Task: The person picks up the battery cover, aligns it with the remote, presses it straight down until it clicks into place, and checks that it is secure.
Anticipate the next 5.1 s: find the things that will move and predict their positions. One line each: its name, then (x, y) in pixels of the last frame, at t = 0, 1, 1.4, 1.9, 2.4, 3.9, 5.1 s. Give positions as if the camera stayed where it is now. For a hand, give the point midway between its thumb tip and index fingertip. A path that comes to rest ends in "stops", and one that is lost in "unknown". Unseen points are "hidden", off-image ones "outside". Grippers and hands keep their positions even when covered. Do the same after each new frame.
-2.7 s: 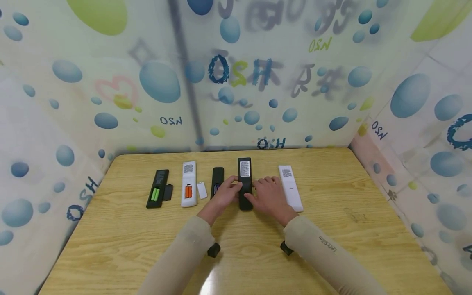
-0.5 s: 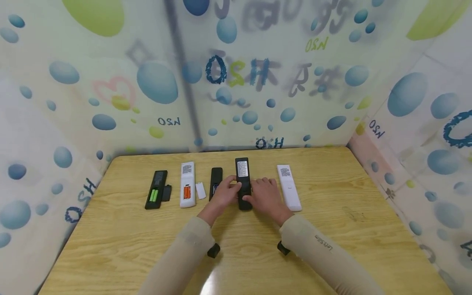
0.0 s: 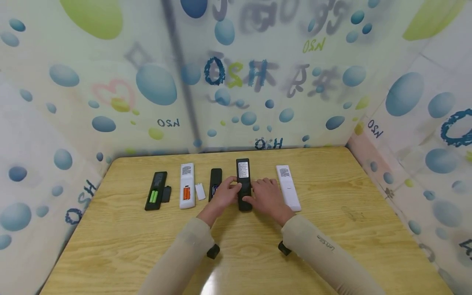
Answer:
black remote with white label: (244, 184) (259, 184) (265, 185) (269, 188) stops
left hand: (237, 182) (252, 181) (258, 181) (262, 185) (260, 185) (223, 176) (209, 179)
right hand: (243, 193) (267, 185) (274, 184) (279, 185) (278, 186) (254, 190) (223, 187)

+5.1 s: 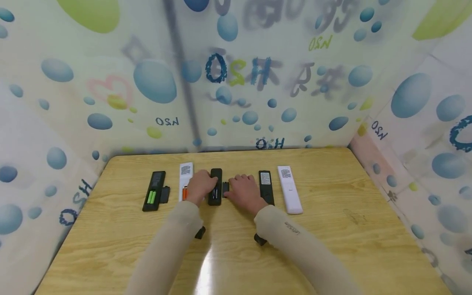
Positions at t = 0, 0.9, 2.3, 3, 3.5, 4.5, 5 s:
plain black remote: (215, 187) (217, 187) (220, 181) (236, 184) (247, 187) stops
small black battery cover: (226, 189) (229, 189) (237, 190) (252, 193) (259, 194) (254, 196) (251, 198)
left hand: (209, 179) (212, 181) (215, 171) (230, 173) (241, 177) stops
right hand: (223, 188) (225, 189) (230, 184) (245, 186) (253, 187) (248, 189) (246, 190)

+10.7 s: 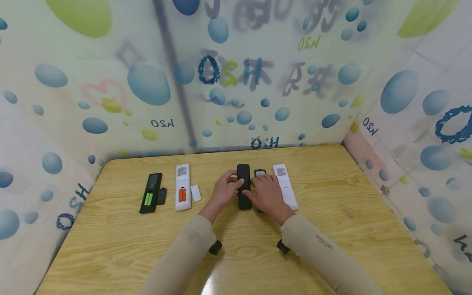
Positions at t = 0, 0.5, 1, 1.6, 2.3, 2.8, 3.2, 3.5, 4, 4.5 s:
right hand: (244, 189) (245, 190) (244, 189) (244, 190) (243, 191) (244, 191) (245, 189) (249, 186) (258, 186) (260, 186)

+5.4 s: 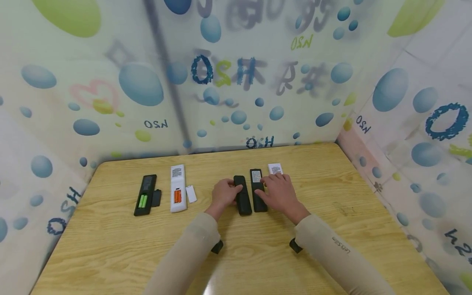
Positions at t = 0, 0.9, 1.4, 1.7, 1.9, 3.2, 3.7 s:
right hand: (255, 187) (252, 188) (247, 189) (233, 192) (226, 193) (189, 191) (185, 192)

